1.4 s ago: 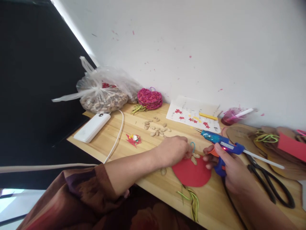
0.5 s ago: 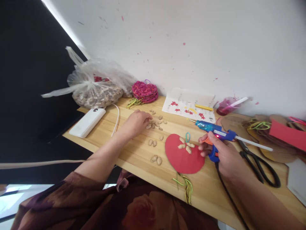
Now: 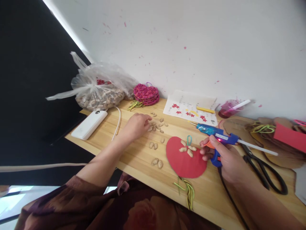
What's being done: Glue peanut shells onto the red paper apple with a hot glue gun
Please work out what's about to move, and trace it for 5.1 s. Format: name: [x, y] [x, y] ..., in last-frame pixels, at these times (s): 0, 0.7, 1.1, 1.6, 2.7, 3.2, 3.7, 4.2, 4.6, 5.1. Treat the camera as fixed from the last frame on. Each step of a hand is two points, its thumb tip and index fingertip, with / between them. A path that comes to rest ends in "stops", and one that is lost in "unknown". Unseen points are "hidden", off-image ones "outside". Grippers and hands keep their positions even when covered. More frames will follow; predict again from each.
left hand: [146, 124]/[151, 121] [148, 126]/[154, 126] [157, 132]/[159, 131] [155, 131]/[158, 131] [147, 113]/[150, 113] [135, 121]/[140, 120] [146, 120]/[149, 119] [155, 133]/[160, 128] [156, 135]/[161, 131] [153, 126]/[154, 127]

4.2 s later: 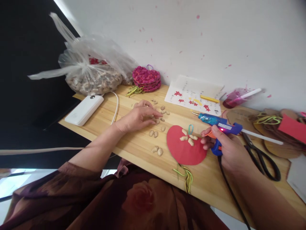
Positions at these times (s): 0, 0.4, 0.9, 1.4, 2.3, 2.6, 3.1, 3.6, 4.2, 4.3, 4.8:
left hand: [156, 121]/[161, 116] [157, 123]/[162, 119] [155, 113]/[155, 114] [154, 117]/[158, 113] [162, 151]/[175, 140] [147, 135]/[158, 122] [142, 134]/[154, 122] [146, 123]/[155, 118] [153, 122]/[165, 114] [153, 122]/[166, 114] [155, 125]/[165, 114]

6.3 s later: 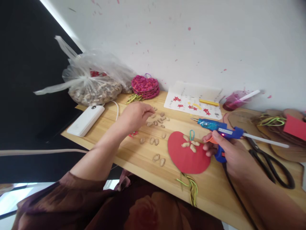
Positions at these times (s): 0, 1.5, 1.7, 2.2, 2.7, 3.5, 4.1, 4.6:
left hand: [151, 113]/[154, 114] [161, 150]/[170, 150] [164, 171]/[172, 174] [161, 162]/[169, 158] [159, 165]/[166, 165] [157, 163]/[166, 158] [161, 166]/[171, 165] [158, 163]/[165, 160]

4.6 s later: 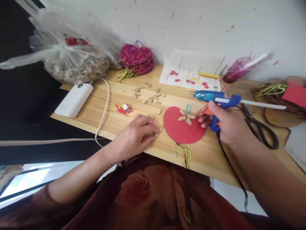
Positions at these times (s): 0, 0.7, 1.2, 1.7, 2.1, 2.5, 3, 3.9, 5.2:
peanut shell: [157, 134] [156, 127] stops
left hand: [154, 136]/[161, 133] [144, 132]/[149, 123] [148, 134]/[158, 129] [132, 118]/[136, 113] [136, 119]/[142, 115] [142, 118]/[150, 112] [143, 124]/[153, 119] [149, 134]/[155, 129] [137, 119]/[141, 115]

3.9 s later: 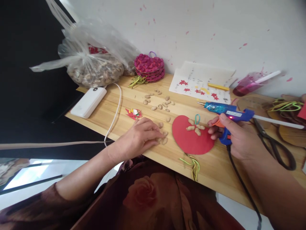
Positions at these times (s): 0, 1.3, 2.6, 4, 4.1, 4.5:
left hand: [158, 141]/[164, 137] [147, 125]/[151, 121] [157, 136]/[163, 132] [147, 125]/[153, 119] [147, 125]/[153, 120] [147, 131]/[153, 124]

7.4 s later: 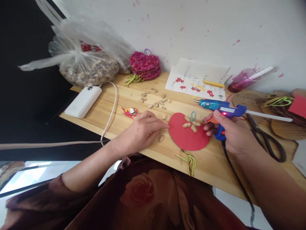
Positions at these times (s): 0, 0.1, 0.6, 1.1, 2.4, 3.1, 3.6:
left hand: [160, 130]/[169, 128] [162, 132]/[171, 129] [157, 138]/[164, 136] [158, 137]/[163, 134] [151, 131]/[149, 131] [163, 116]/[167, 114] [164, 117]/[169, 115]

